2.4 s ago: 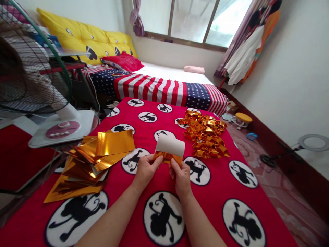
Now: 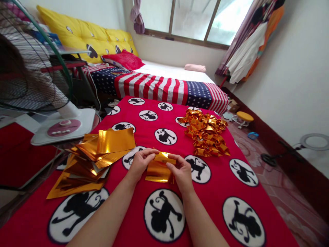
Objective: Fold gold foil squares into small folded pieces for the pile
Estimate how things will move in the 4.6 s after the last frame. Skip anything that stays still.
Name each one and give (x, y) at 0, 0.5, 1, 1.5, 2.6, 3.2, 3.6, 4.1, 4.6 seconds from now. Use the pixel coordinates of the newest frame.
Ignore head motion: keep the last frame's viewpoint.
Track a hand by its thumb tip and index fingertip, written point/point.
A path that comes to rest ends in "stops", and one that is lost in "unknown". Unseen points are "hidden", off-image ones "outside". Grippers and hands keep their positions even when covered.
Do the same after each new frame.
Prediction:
gold foil sheet with white backing: (161, 167) (161, 165) (164, 161) (164, 162) (165, 161) stops
left hand: (157, 155)/(160, 153) (161, 161)/(162, 155) (161, 159)/(162, 159) (159, 156)/(159, 158) (159, 156)/(155, 154) (159, 156)/(156, 154) stops
right hand: (167, 163)/(168, 157) (167, 162)/(167, 157) (170, 160)/(169, 160) (175, 158)/(174, 158) (175, 158)/(181, 157) (175, 158)/(179, 157) stops

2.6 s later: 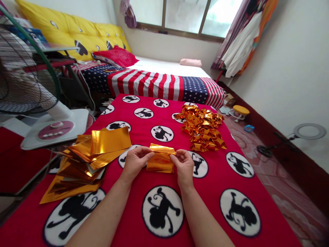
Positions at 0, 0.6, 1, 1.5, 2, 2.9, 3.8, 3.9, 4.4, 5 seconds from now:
gold foil sheet with white backing: (161, 158) (161, 159) (161, 157) (161, 157) (161, 156) (160, 157) (160, 159) (160, 160) (161, 164) (160, 165)
left hand: (155, 154)/(152, 152) (155, 154)/(153, 152) (154, 153)/(152, 152) (152, 154)/(151, 152) (153, 153)/(151, 151) (153, 152)/(152, 149) (152, 151)/(152, 153) (152, 152)/(153, 153) (155, 154)/(154, 156) (153, 156)/(154, 159)
right hand: (172, 155)/(177, 153) (171, 155)/(176, 153) (171, 155)/(173, 152) (171, 156)/(173, 151) (171, 156)/(173, 154) (173, 155)/(173, 156) (172, 155)/(172, 156) (172, 155)/(172, 156) (172, 155)/(171, 156) (172, 157)/(170, 158)

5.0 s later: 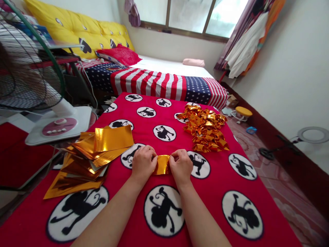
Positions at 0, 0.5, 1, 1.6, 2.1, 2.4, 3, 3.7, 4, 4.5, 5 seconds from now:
left hand: (155, 156)/(156, 158) (156, 157)/(165, 158) (163, 158)/(164, 157) (163, 157)/(164, 156) (163, 158)/(165, 155) (163, 158)/(165, 156) (159, 156)/(160, 157) stops
right hand: (174, 156)/(172, 158) (174, 155)/(173, 157) (174, 156)/(176, 156) (177, 155)/(175, 158) (176, 155)/(174, 156) (173, 155)/(170, 156) (166, 155)/(170, 156) (178, 153)/(174, 153) (173, 149)/(173, 154) (171, 153)/(173, 157) (170, 155)/(172, 156)

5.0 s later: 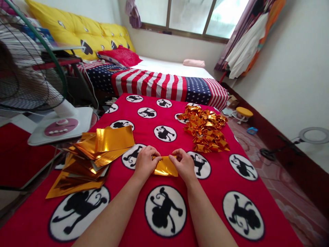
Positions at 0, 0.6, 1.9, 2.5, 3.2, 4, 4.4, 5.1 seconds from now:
left hand: (161, 157)/(160, 158) (160, 156)/(160, 151) (159, 154)/(160, 156) (160, 154)/(161, 157) (161, 155)/(160, 156) (163, 158)/(161, 155) stops

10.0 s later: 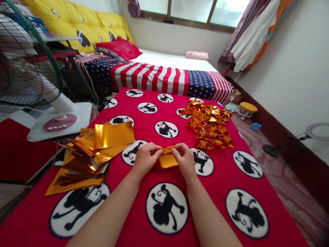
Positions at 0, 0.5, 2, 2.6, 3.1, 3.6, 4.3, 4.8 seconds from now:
gold foil sheet with white backing: (168, 157) (166, 157) (162, 160) (164, 161) stops
right hand: (172, 149)/(175, 150) (172, 149)/(174, 150) (169, 151)/(169, 151) stops

